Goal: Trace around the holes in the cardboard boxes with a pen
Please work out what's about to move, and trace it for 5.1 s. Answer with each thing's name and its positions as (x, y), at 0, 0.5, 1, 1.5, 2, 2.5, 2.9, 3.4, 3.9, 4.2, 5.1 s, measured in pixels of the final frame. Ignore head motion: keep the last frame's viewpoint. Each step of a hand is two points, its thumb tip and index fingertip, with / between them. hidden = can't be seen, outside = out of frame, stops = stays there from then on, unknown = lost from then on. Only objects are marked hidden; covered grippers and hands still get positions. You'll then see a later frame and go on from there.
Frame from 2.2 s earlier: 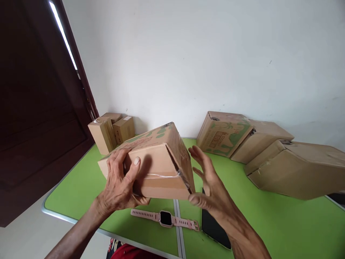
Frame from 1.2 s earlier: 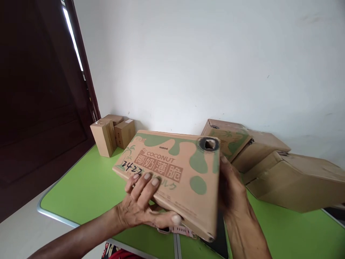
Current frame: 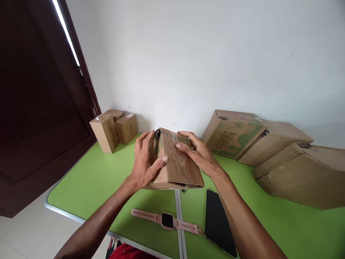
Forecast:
green-printed coconut cardboard box marked 2422: (171, 161) (162, 173) (163, 185) (159, 184) (160, 186) (166, 186) (162, 183) (161, 183) (157, 184) stops
black and clear pen: (184, 190) hidden hidden hidden hidden hidden hidden (270, 174) (202, 172) (200, 171) (211, 168)
left hand: (166, 161)/(154, 131) (171, 158)/(155, 140) (162, 159)/(161, 147) (160, 157)/(158, 139) (164, 155)/(166, 144) (162, 156)/(163, 143) (157, 159)/(155, 140) (158, 163)/(156, 141) stops
right hand: (176, 142)/(175, 134) (168, 149)/(171, 137) (170, 166)/(169, 141) (166, 157)/(167, 147) (168, 153)/(163, 144) (192, 176)/(192, 174) (180, 169)/(182, 163) (219, 154)/(218, 154) (174, 159)/(168, 158) (172, 160)/(167, 160) (185, 157)/(180, 160)

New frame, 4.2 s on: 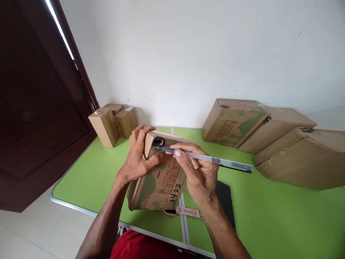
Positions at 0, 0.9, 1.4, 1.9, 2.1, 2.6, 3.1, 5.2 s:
green-printed coconut cardboard box marked 2422: (160, 175) (160, 174) (162, 172) (165, 172) (167, 173) (169, 175) (163, 173) (259, 139)
black and clear pen: (204, 158) (215, 154) (261, 151) (201, 164) (193, 173) (190, 182) (188, 171) (188, 171)
left hand: (161, 155)/(156, 131) (161, 154)/(155, 131) (160, 156)/(154, 131) (162, 157)/(156, 131) (163, 157)/(157, 131) (166, 159)/(160, 132) (155, 162)/(140, 131) (110, 130)/(98, 128)
right hand: (175, 149)/(170, 149) (188, 146)/(183, 149) (219, 134)/(218, 132) (190, 156)/(189, 157) (183, 163)/(184, 160) (185, 169)/(184, 168) (182, 168)/(175, 159) (184, 148)/(185, 148)

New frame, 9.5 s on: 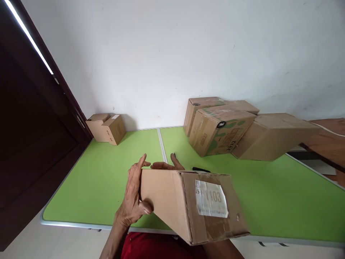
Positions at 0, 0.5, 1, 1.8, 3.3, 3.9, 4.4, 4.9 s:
long plain taped cardboard box: (191, 204) (136, 164) (146, 157) (151, 197) (155, 199) (148, 205) stops
left hand: (145, 209)/(143, 156) (111, 170)/(126, 159) unknown
right hand: (166, 151)/(155, 166) (166, 161)/(156, 170) (162, 173)/(172, 154) (165, 219)/(149, 168) (156, 169)/(161, 153) (152, 176)/(154, 159) (148, 177)/(152, 160) (147, 175)/(153, 160)

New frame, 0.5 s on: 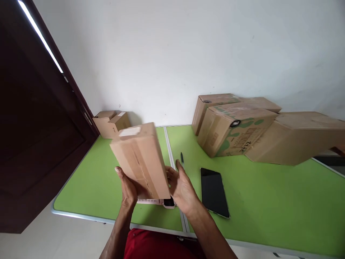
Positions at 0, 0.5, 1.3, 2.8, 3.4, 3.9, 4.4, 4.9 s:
long plain taped cardboard box: (141, 162) (152, 155) (157, 196) (161, 199) (153, 204) (152, 204) (152, 204) (157, 204)
right hand: (173, 160)/(161, 169) (168, 172)/(179, 153) (171, 220)/(155, 166) (163, 168)/(167, 152) (158, 175)/(160, 158) (154, 176)/(159, 158) (152, 174)/(159, 159) (163, 171)/(170, 158)

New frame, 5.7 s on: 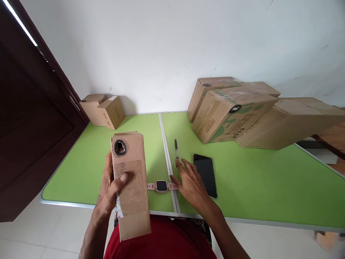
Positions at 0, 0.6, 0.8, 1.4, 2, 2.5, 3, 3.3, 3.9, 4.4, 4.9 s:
black and clear pen: (177, 153) (177, 153) (174, 154) (221, 131) (200, 184) (201, 184) (201, 185) (204, 182) (210, 179) (211, 173) (210, 160)
long plain taped cardboard box: (131, 185) (133, 185) (136, 186) (144, 186) (155, 192) (156, 193) (155, 195) (156, 195) (154, 194) (154, 195) (150, 194)
left hand: (126, 171)/(118, 146) (129, 173)/(120, 146) (131, 172)/(120, 145) (140, 179)/(128, 145) (154, 187)/(136, 146) (158, 190)/(135, 148) (155, 187)/(135, 149) (155, 186)/(136, 150) (153, 187)/(134, 150) (155, 188)/(136, 149) (149, 185)/(132, 152)
right hand: (174, 173)/(173, 162) (177, 163)/(173, 156) (171, 158)/(171, 153) (199, 131)/(201, 133) (178, 175)/(178, 168) (176, 170)/(172, 165) (173, 173)/(166, 172) (172, 172)/(166, 174) (181, 166)/(176, 169) (180, 161)/(177, 162) (181, 147)/(177, 143)

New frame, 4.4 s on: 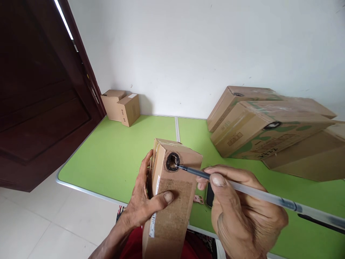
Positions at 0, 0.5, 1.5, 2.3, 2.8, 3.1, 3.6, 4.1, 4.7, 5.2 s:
black and clear pen: (261, 195) (246, 177) hidden hidden (188, 168) stops
long plain taped cardboard box: (170, 200) (165, 198) (168, 199) (164, 193) (161, 196) (159, 193) (328, 143) (245, 159) outside (339, 153)
left hand: (175, 194)/(154, 150) (167, 189)/(148, 151) (171, 189)/(151, 151) (148, 161)/(145, 148) (148, 164)/(150, 163) (150, 162)/(147, 160) (144, 150)/(153, 141) (270, 198)/(244, 161) (329, 202)/(304, 161) (292, 187)/(259, 143)
right hand: (209, 172)/(205, 172) (206, 156)/(201, 152) (186, 172)/(178, 166) (181, 158)/(157, 161) unknown

